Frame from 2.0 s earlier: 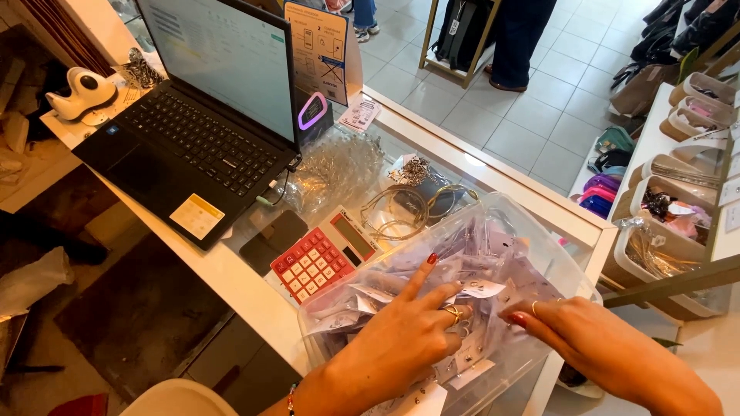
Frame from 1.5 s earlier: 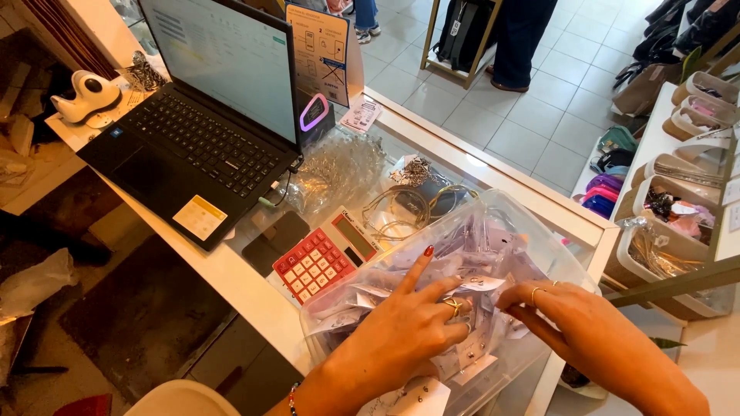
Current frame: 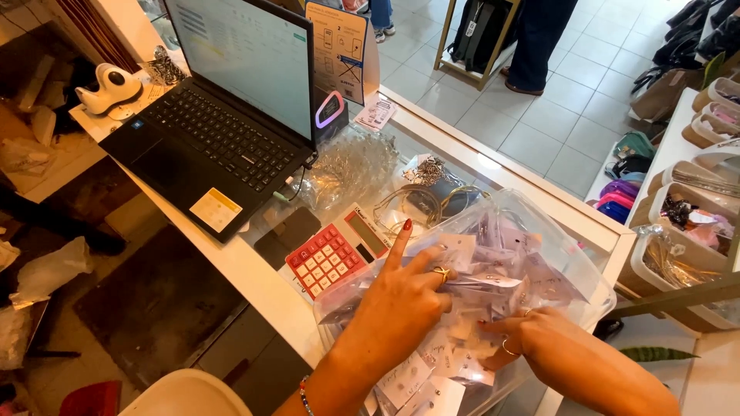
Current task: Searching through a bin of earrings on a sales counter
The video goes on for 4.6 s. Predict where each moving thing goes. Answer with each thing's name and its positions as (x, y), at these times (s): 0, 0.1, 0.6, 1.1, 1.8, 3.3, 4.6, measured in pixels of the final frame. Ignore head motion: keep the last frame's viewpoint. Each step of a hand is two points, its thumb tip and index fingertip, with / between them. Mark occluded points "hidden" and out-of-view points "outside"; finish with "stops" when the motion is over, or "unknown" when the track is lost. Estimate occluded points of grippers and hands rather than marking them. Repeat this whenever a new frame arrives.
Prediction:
earring card with handwritten logo: hidden hidden hidden hidden (484, 345) (526, 399) (576, 369)
white bagged earring card: (486, 281) (487, 282) (485, 281) (482, 278) (494, 295) (468, 315) (513, 398)
left hand: (438, 301)/(441, 307) (442, 301)/(444, 306) (443, 304)/(451, 302) (441, 301)/(452, 297) (449, 326)/(441, 322) (452, 325)/(453, 320) (378, 377)/(371, 397)
right hand: (534, 348)/(479, 338) (500, 356)/(477, 343) (496, 349)/(477, 305) (475, 351)/(468, 313) (477, 329)/(469, 327) (547, 367)/(532, 365) (551, 318)/(568, 322)

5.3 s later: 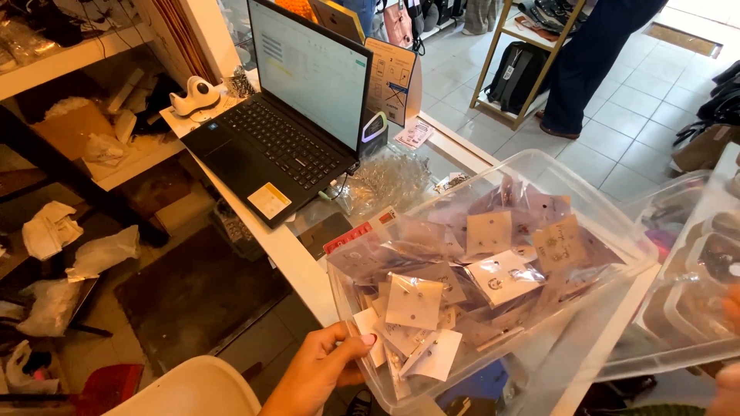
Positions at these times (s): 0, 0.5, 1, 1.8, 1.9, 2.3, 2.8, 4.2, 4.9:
clear plastic bin of earrings: (486, 277) (492, 313) (501, 294) (509, 293) (507, 291) (514, 296) (556, 304) hidden hidden
clear plastic lid: (682, 283) (538, 286) (507, 289) (511, 287) (510, 286) (517, 290) (559, 297) hidden hidden
left hand: (371, 337)/(369, 348) (411, 358)/(404, 371) (384, 312)/(400, 327) (414, 329)/(419, 327) (413, 330)/(420, 325) (423, 333)/(425, 331) unknown
right hand: (710, 359)/(715, 305) (504, 398)/(508, 367) (477, 387)/(455, 357) (575, 231)/(572, 249) (574, 231)/(573, 244) (585, 233)/(577, 251) (595, 216)/(597, 264) unknown

